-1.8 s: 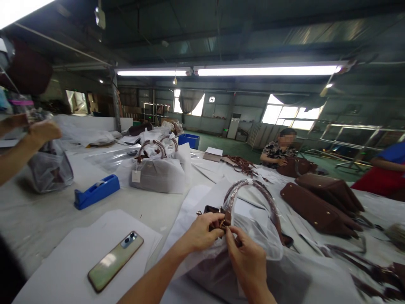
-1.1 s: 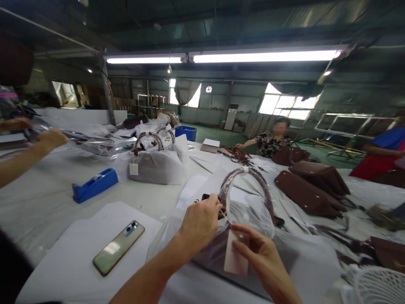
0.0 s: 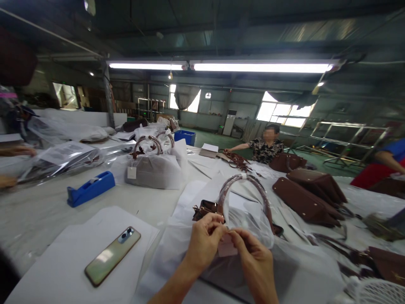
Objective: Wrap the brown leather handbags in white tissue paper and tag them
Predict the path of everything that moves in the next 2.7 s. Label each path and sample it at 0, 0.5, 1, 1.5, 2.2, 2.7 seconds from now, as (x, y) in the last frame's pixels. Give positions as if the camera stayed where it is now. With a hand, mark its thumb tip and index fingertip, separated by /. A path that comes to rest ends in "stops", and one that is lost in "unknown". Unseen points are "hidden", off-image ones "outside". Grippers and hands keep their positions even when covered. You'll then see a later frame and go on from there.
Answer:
left hand: (227, 226)/(226, 222) (227, 227)/(227, 233) (224, 227)/(225, 232) (225, 228)/(225, 234) (225, 233)/(227, 241) (225, 235)/(227, 244)

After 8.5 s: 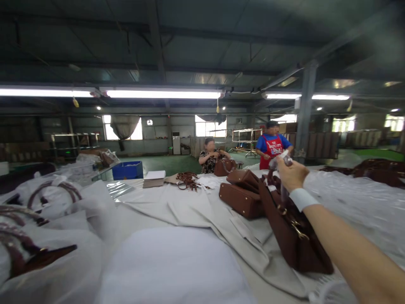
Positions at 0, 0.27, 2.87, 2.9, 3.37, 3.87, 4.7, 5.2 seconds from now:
brown leather handbag with dragonfly emblem: (294, 224) (247, 208) hidden hidden outside outside outside outside
right hand: (278, 157)/(281, 163) (269, 136)/(261, 142) outside outside outside unknown

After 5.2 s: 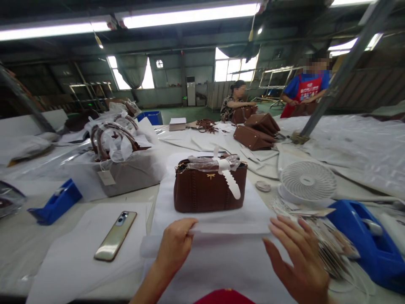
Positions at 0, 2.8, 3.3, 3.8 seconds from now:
brown leather handbag with dragonfly emblem: (210, 187) (213, 209) (212, 203) (212, 207)
white tissue paper sheet: (221, 232) hidden (215, 222) hidden
left hand: (187, 231)/(199, 223) (224, 199)/(224, 186) (214, 196)/(225, 192) (214, 201)/(219, 189)

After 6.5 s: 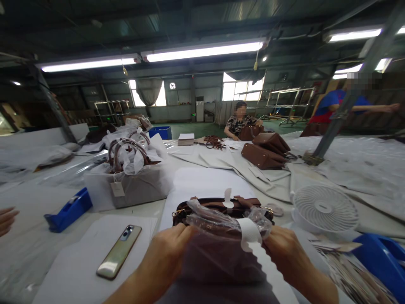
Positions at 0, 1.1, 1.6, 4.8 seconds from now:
brown leather handbag with dragonfly emblem: (221, 245) (219, 226) (224, 218) hidden
white tissue paper sheet: (218, 270) (206, 188) (221, 182) (203, 196)
left hand: (183, 236)/(198, 236) (225, 220)/(229, 208) (230, 210)/(228, 193) unknown
right hand: (261, 228)/(262, 247) (247, 205)/(243, 194) (250, 212)/(246, 202) (213, 174)/(215, 177)

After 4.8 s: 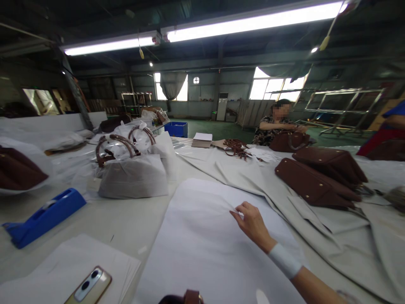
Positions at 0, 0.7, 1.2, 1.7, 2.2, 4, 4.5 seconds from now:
white tissue paper sheet: (212, 245) (190, 294) outside hidden outside hidden hidden
right hand: (232, 210)/(235, 214) outside unknown

